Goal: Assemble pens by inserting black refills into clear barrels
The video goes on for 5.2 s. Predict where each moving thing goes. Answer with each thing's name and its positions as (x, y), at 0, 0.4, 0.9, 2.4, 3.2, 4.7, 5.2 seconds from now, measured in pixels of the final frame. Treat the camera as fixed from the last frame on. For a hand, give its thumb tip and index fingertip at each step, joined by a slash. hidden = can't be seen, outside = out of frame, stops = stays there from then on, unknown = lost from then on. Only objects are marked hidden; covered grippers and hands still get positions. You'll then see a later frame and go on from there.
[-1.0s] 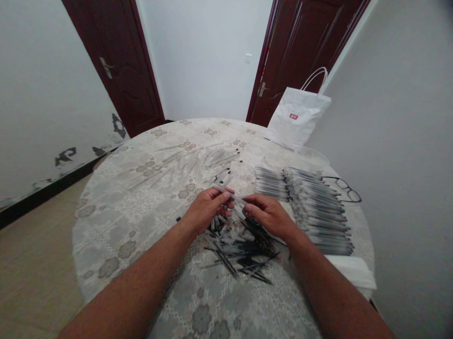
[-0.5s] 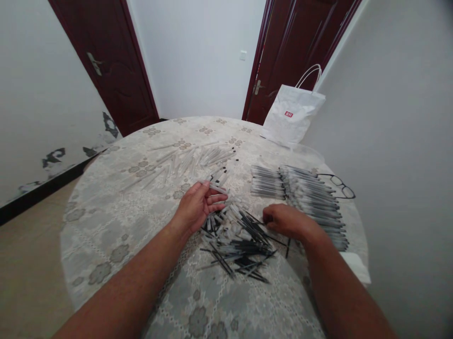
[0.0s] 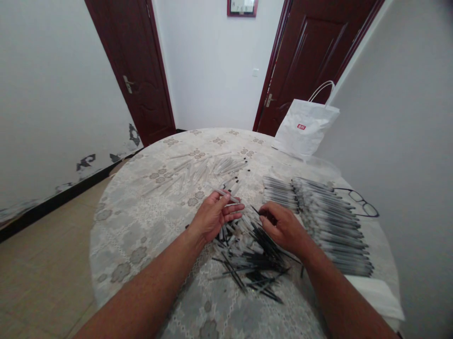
clear pen barrel: (226, 195) (231, 198) (232, 200) (214, 190) (212, 190) (230, 200) (230, 201)
left hand: (232, 196)/(230, 196) (234, 197)/(232, 197) (237, 200)/(233, 198) (218, 189)/(218, 191) (219, 190)/(218, 192) (240, 201)/(236, 201) (241, 203)/(237, 203)
right hand: (263, 218)/(262, 217) (257, 221)/(253, 219) (256, 216)/(252, 215) (241, 225)/(237, 225) (243, 226)/(240, 226) (251, 211)/(252, 208) (251, 211)/(252, 209)

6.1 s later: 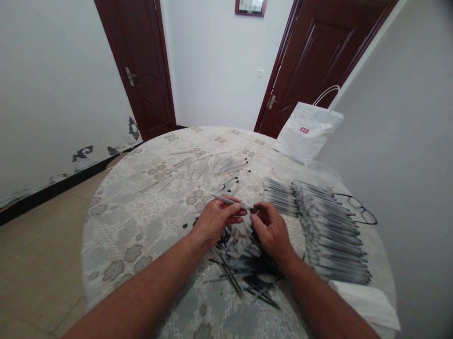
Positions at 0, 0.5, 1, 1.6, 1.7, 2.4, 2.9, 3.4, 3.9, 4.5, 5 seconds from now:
clear pen barrel: (231, 202) (233, 204) (233, 203) (232, 204) (232, 205) (232, 203) (254, 193) (265, 186) (284, 178) (259, 197) (244, 205)
left hand: (242, 206)/(239, 203) (243, 207)/(240, 206) (244, 208)/(241, 207) (244, 209)/(240, 207) (244, 208)/(240, 208) (245, 209)/(244, 211) (240, 209)/(241, 206) (247, 204)/(248, 199) (249, 210)/(251, 208) (232, 200)/(232, 198) (219, 199)/(220, 196)
right hand: (254, 216)/(254, 209) (257, 215)/(252, 216) (254, 216)/(252, 221) (253, 219)/(252, 216) (253, 218)/(252, 220) (255, 217)/(254, 228) (269, 208)/(264, 201) (277, 203)/(274, 196) (297, 198)/(292, 190) (279, 208)/(273, 202) (264, 214)/(260, 209)

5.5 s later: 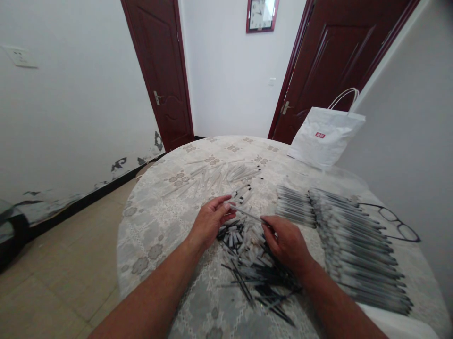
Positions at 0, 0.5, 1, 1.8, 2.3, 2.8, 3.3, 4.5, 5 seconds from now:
clear pen barrel: (246, 213) (236, 212) (239, 211) (267, 200) (291, 190) hidden hidden hidden hidden
left hand: (231, 205)/(232, 199) (227, 202)/(228, 199) (230, 202)/(229, 199) (237, 211)/(239, 206) (223, 203)/(225, 200) (223, 203)/(225, 201) (220, 201)/(222, 198) stops
right hand: (265, 228)/(261, 221) (258, 234)/(248, 223) (257, 230)/(249, 222) (273, 207)/(271, 205) (297, 199)/(294, 200) (302, 206)/(299, 204) (275, 230)/(273, 227) (277, 226)/(275, 224) (272, 229)/(272, 228)

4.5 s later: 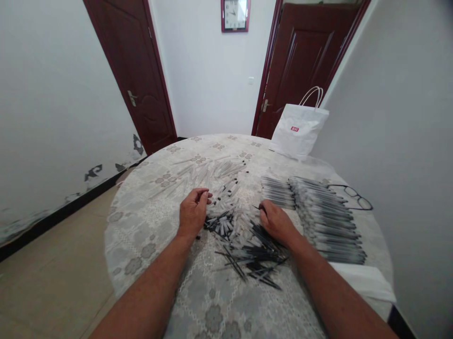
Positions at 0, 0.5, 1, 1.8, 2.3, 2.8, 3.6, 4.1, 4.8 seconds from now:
left hand: (207, 194)/(208, 192) (207, 195)/(209, 192) (209, 195)/(211, 193) (191, 189)/(196, 188) (208, 199)/(210, 197) (211, 203)/(214, 199) (240, 193)/(237, 190) (229, 196)/(232, 193) (226, 204)/(229, 203)

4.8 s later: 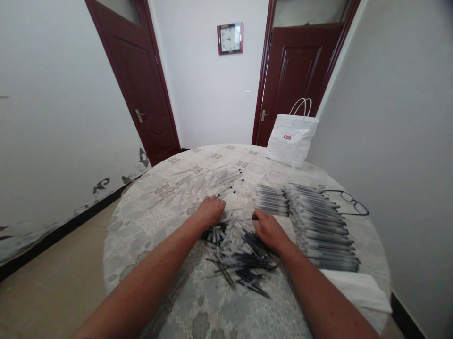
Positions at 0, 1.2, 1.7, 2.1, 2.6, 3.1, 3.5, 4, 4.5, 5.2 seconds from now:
clear pen barrel: (218, 197) (211, 211) (206, 208) (210, 210) (224, 223) (218, 215) (214, 211) (204, 209) (202, 208) (197, 208)
left hand: (220, 212)/(222, 211) (211, 208)/(209, 211) (204, 205)/(204, 209) (206, 206)/(207, 210) (232, 223)/(227, 222) (218, 212)/(222, 215) (212, 210)/(215, 212) (207, 206)/(207, 210) (206, 206)/(207, 209) (202, 204)/(204, 208)
right hand: (258, 223)/(253, 221) (242, 226)/(235, 216) (239, 227)/(235, 222) (239, 227)/(235, 222) (247, 222)/(239, 218) (257, 208)/(254, 204) (256, 223)/(252, 222) (235, 239)/(231, 240) (232, 243)/(228, 245) (200, 327)/(197, 330)

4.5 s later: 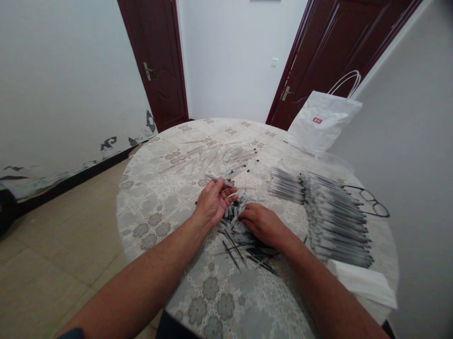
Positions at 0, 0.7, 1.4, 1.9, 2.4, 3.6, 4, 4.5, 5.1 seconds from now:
clear pen barrel: (219, 181) (214, 179) (220, 181) (222, 183) (231, 187) (231, 191) (235, 193) (234, 193) (237, 196)
left hand: (225, 179)/(224, 183) (221, 177)/(221, 181) (225, 180)/(223, 183) (227, 182)/(225, 185) (238, 190)/(237, 188) (243, 196)/(242, 193) (244, 198)/(243, 196) (245, 198)/(244, 195) (246, 200)/(245, 198)
right hand: (245, 220)/(240, 221) (216, 292)/(212, 294) (227, 257)/(228, 257) (261, 198)/(257, 193) (255, 200)/(256, 195) (254, 202)/(254, 200) (256, 202)/(255, 209) (256, 204)/(254, 207) (258, 203)/(257, 214)

